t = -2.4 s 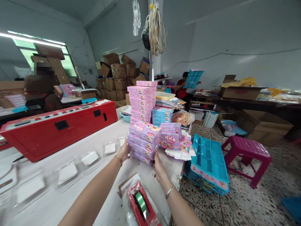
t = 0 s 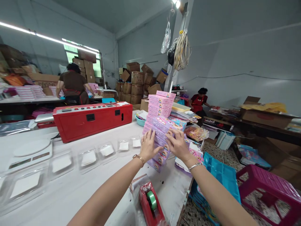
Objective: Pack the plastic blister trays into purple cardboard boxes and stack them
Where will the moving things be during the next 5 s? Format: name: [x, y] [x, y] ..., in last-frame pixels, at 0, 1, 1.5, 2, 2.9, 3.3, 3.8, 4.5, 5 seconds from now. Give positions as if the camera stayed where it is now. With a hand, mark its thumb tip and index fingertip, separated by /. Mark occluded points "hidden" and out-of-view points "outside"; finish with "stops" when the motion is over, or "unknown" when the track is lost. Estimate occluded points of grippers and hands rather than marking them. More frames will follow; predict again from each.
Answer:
pair of purple boxes: [183, 147] [183, 147] [183, 147] [180, 132] [174, 109] [170, 107] [169, 108] [172, 117] [167, 115]
right hand: [167, 139]/[163, 135] [183, 153]/[184, 148] [171, 154]/[172, 149] unknown

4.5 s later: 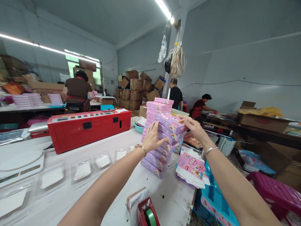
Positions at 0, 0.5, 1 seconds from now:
left hand: [168, 139]/[159, 122] [169, 136]/[160, 120] [147, 137]/[140, 135]
right hand: [183, 121]/[179, 124] [184, 111]/[179, 114] [192, 134]/[180, 133]

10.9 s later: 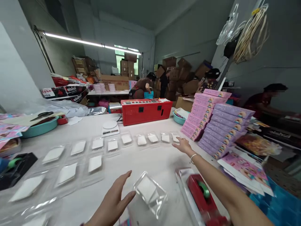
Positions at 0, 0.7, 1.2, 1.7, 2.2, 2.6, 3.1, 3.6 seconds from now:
clear blister tray with white insert: [176, 138] [176, 136] [175, 141] [160, 150] [155, 151] stops
clear blister tray with white insert: [165, 137] [167, 137] [165, 144] [149, 156] [142, 157] stops
clear blister tray with white insert: [153, 137] [154, 137] [153, 147] [135, 159] [127, 161] stops
clear blister tray with white insert: [142, 140] [142, 139] [140, 150] [118, 167] [109, 171] stops
left hand: [131, 188]/[131, 171] [153, 149]/[152, 146] [150, 159]/[151, 159] [131, 175]/[134, 174] [112, 199]/[115, 186] outside outside outside

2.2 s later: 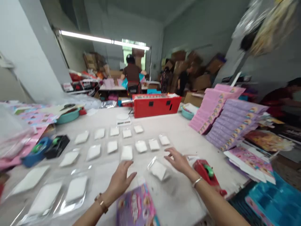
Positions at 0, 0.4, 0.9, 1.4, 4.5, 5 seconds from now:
purple printed cardboard box: [136, 207] [136, 207] [136, 207] [140, 216] hidden hidden
left hand: [133, 172]/[134, 164] outside [128, 221]/[121, 202] [121, 216]/[109, 203] unknown
right hand: [166, 158]/[163, 154] [180, 206]/[182, 191] [165, 188]/[169, 172] [152, 204]/[150, 196] unknown

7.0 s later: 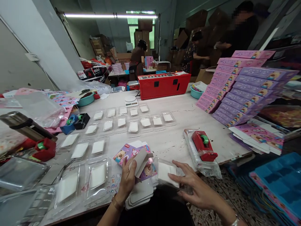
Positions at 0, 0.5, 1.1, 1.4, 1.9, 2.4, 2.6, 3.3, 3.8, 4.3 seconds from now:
clear blister tray with white insert: [167, 173] [159, 171] [156, 170] [154, 167] [155, 162] [138, 156] [130, 153] [129, 153] hidden hidden
purple printed cardboard box: [132, 159] [132, 159] [132, 157] [132, 158] [134, 158] [131, 158] [126, 152] [135, 154] stops
left hand: [135, 160]/[140, 157] [141, 166]/[145, 160] [144, 165]/[148, 160] [145, 166]/[148, 160] [146, 167]/[150, 162] [131, 159]/[136, 155] [116, 145]/[124, 149] [126, 153]/[133, 148] [125, 170]/[132, 161] [129, 159]/[134, 154]
right hand: [179, 189]/[167, 174] [171, 189]/[158, 175] [163, 188]/[155, 171] [153, 187]/[149, 165] [151, 170]/[150, 162] [143, 168]/[149, 148] [142, 158]/[145, 141] [142, 165]/[139, 155] [136, 176]/[134, 160] [137, 159]/[136, 157]

